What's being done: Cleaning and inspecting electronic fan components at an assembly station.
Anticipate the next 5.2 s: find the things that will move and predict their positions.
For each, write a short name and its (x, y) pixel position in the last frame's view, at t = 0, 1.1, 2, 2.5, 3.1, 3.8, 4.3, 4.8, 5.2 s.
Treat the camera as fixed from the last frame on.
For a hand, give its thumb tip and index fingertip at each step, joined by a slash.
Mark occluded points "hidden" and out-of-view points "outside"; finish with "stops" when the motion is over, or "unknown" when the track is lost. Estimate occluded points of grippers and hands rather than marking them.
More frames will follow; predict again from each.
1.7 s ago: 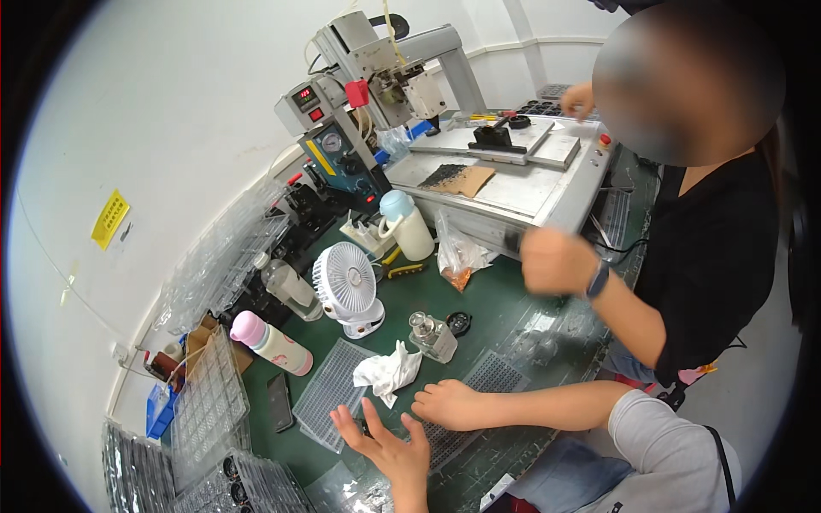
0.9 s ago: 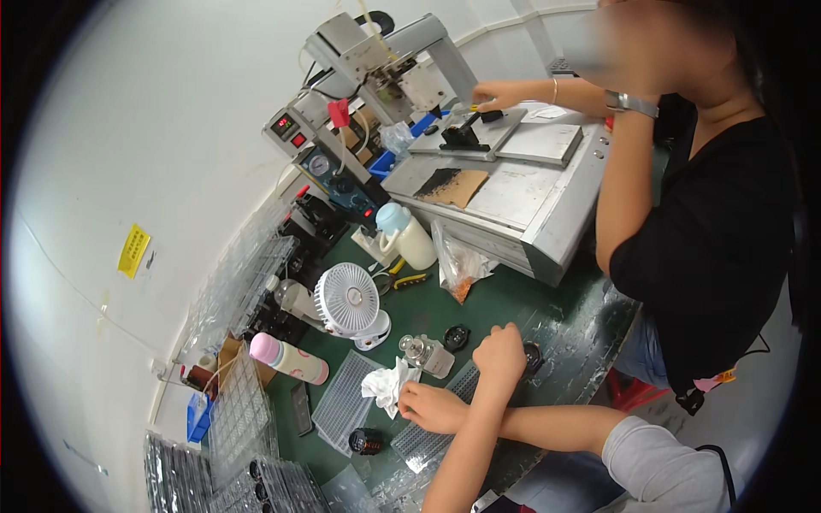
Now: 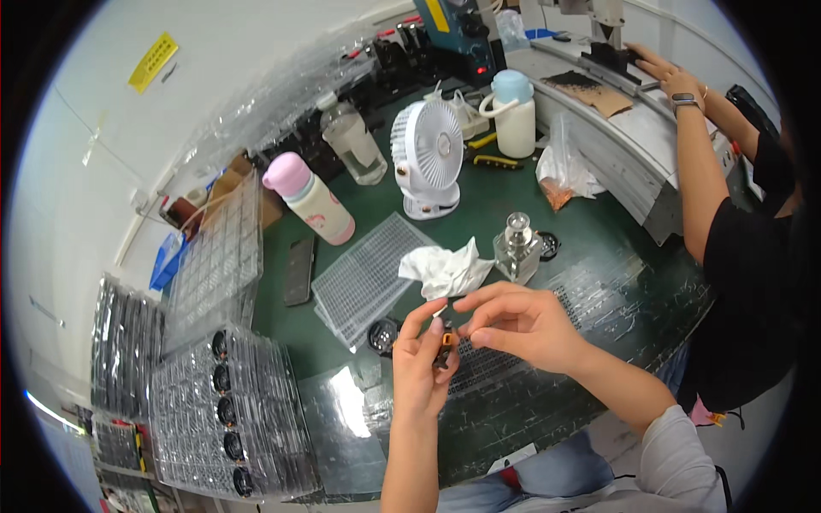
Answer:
black round watch-like case with orange button: (444, 346) (457, 335) (456, 338) (456, 346) (406, 343) (430, 338) (447, 338) (437, 337) (433, 333)
white wiping cloth: (454, 268) (454, 268) (454, 268) (454, 268) (438, 273) (463, 310) (460, 314) (448, 334) (502, 267)
left hand: (435, 322)/(439, 302) (453, 317)/(454, 304) (453, 319)/(456, 304) (454, 329)/(456, 312) (393, 318)/(400, 315) (413, 314)/(420, 299) (435, 311)/(440, 300) (430, 310)/(437, 299) (424, 312)/(435, 299)
right hand: (480, 336)/(472, 328) (483, 332)/(477, 326) (481, 337)/(477, 330) (477, 346)/(481, 336) (456, 305)/(454, 286) (476, 335)/(462, 315) (475, 331)/(460, 317) (472, 355)/(454, 342) (517, 286)/(503, 272)

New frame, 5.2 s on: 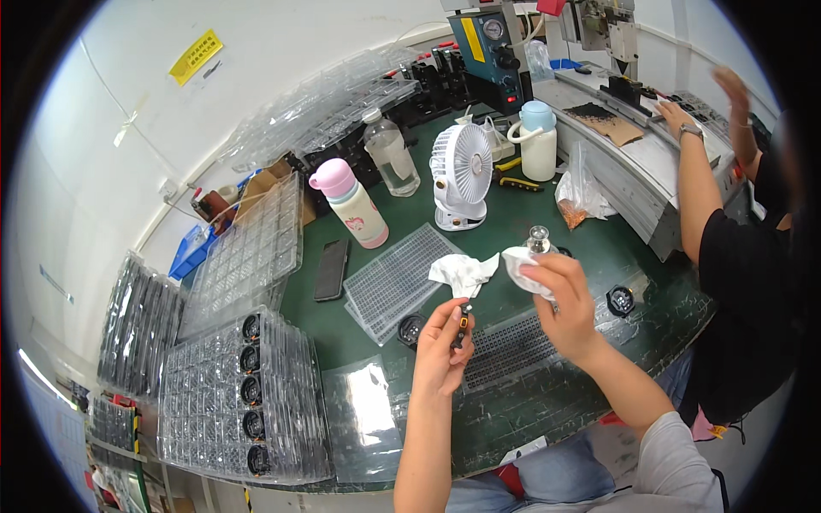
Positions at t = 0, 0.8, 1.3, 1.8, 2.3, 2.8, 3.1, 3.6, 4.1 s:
black round watch-like case with orange button: (462, 327) (474, 337) (483, 341) stops
white wiping cloth: (526, 269) (497, 330) (508, 328) (512, 335) (567, 263) (565, 252) stops
left hand: (453, 309)/(464, 299) (474, 318)/(479, 305) (482, 320)/(491, 307) (485, 323)/(492, 308) (483, 324)/(500, 312) stops
right hand: (536, 289)/(527, 274) (495, 331)/(493, 320) (504, 314)/(498, 310) (503, 334)/(507, 326) (567, 256)/(554, 233) (566, 255)/(552, 234) (568, 253)/(557, 238) stops

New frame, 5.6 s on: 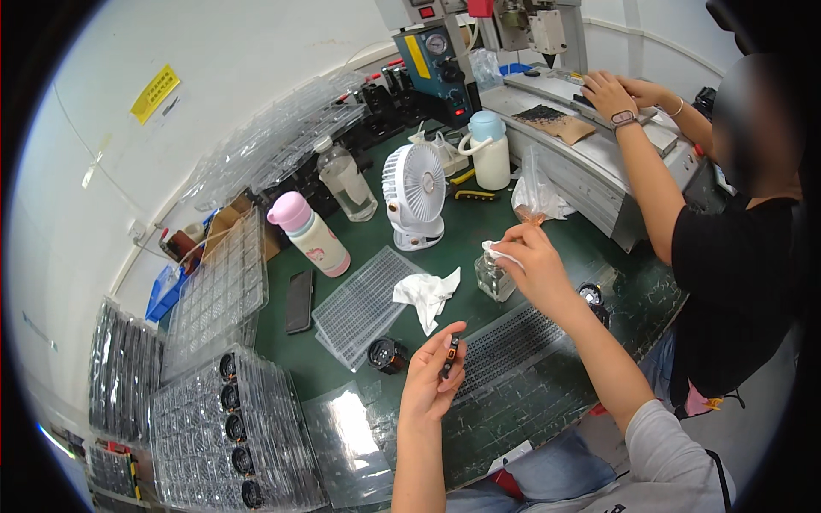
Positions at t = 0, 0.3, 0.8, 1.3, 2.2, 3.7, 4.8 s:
black round watch-like case with orange button: (450, 355) (450, 352) (446, 357) (450, 356) (374, 350) stops
pair of black round watch-like cases with orange buttons: (594, 305) (594, 305) (594, 305) (594, 305) (594, 305) (598, 290) (517, 304)
white wiping cloth: (500, 253) (483, 310) (451, 341) (477, 341) (458, 282) stops
left hand: (447, 341)/(460, 322) (444, 337)/(460, 321) (442, 338)/(451, 321) (441, 338)/(459, 323) (364, 336)/(363, 335) (572, 284)/(561, 283) (502, 333)/(470, 296)
right hand: (503, 262)/(500, 248) (487, 303)/(481, 287) (470, 348)/(453, 336) (474, 343)/(470, 332) (474, 321)/(459, 304) (441, 352)/(438, 348) (447, 358)/(442, 349)

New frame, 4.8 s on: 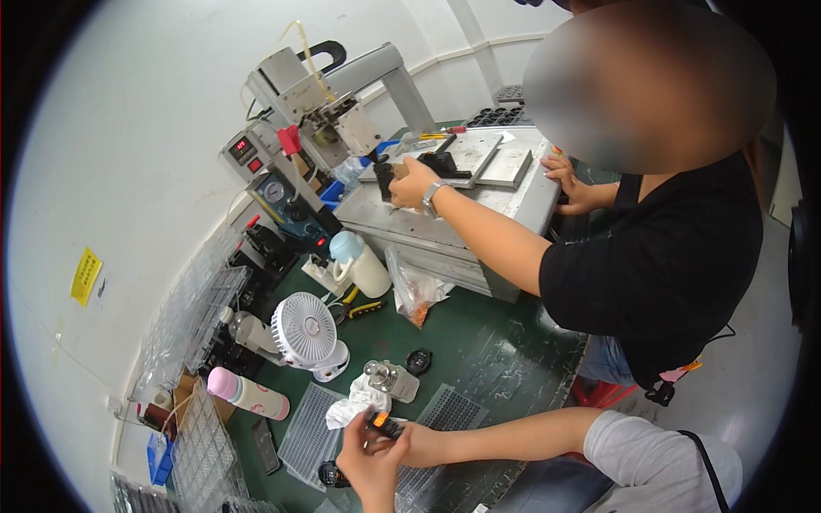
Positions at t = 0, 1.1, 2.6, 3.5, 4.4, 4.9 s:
pair of black round watch-like cases with orange buttons: (384, 425) (355, 460) (364, 464) (357, 467) (329, 465) (354, 464)
left hand: (411, 432)/(371, 413) (393, 460)/(356, 442) (405, 469)/(376, 443) (394, 470)/(364, 443) (371, 463)/(331, 445) (392, 468)/(361, 444)
right hand: (390, 458)/(383, 452) (379, 442)/(374, 437) (396, 447)/(387, 445) (394, 455)/(392, 447) (400, 454)/(397, 449) (391, 439)/(385, 435)

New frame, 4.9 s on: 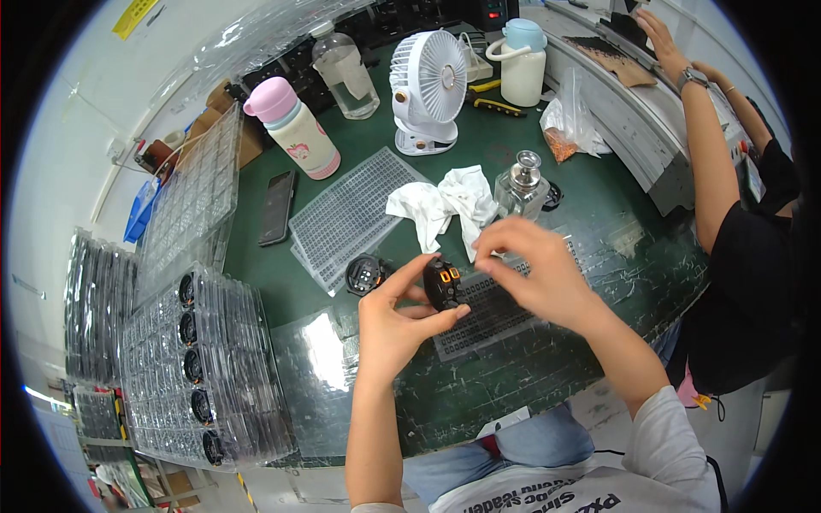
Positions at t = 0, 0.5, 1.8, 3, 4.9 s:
pair of black round watch-like cases with orange buttons: (443, 283) (459, 297) (458, 297) (461, 296) (433, 286)
left hand: (459, 309)/(433, 255) (472, 324)/(452, 272) (469, 327)/(453, 273) (472, 323)/(456, 267) (450, 305)/(416, 258)
right hand: (487, 269)/(485, 260) (488, 290)/(483, 283) (487, 291)/(478, 282) (485, 293)/(481, 283) (449, 251)/(440, 199)

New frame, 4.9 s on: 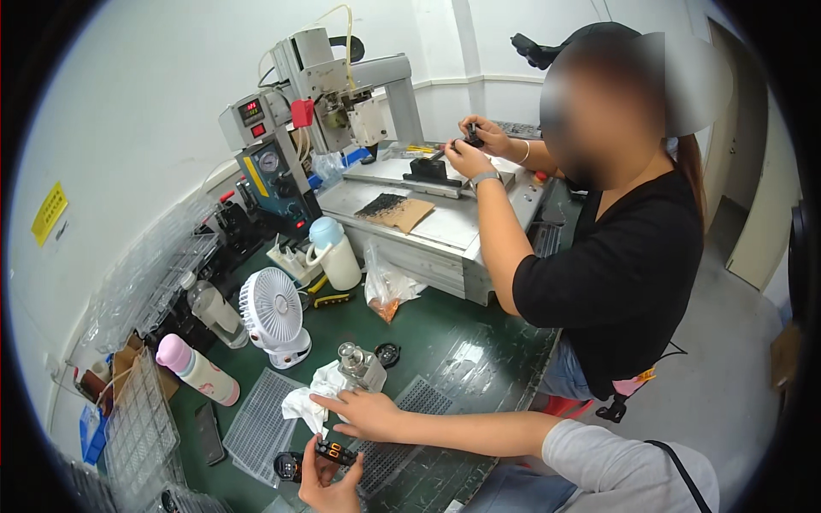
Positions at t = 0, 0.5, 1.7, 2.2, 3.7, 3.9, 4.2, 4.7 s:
white wiping cloth: (328, 382) (342, 415) (375, 362) (377, 348) (335, 414) (335, 438) (336, 438) (341, 431)
left hand: (354, 460)/(312, 440) (368, 455)/(322, 435) (368, 449)/(323, 429) (369, 450)/(324, 430) (364, 451)/(318, 431) (352, 455)/(305, 437) stops
right hand: (341, 423)/(313, 392) (345, 398)/(349, 391) (380, 346)/(360, 335) (374, 329)/(366, 322) (347, 422)/(335, 413) (351, 446)/(328, 442) (357, 450)/(336, 450) (349, 439)/(334, 434)

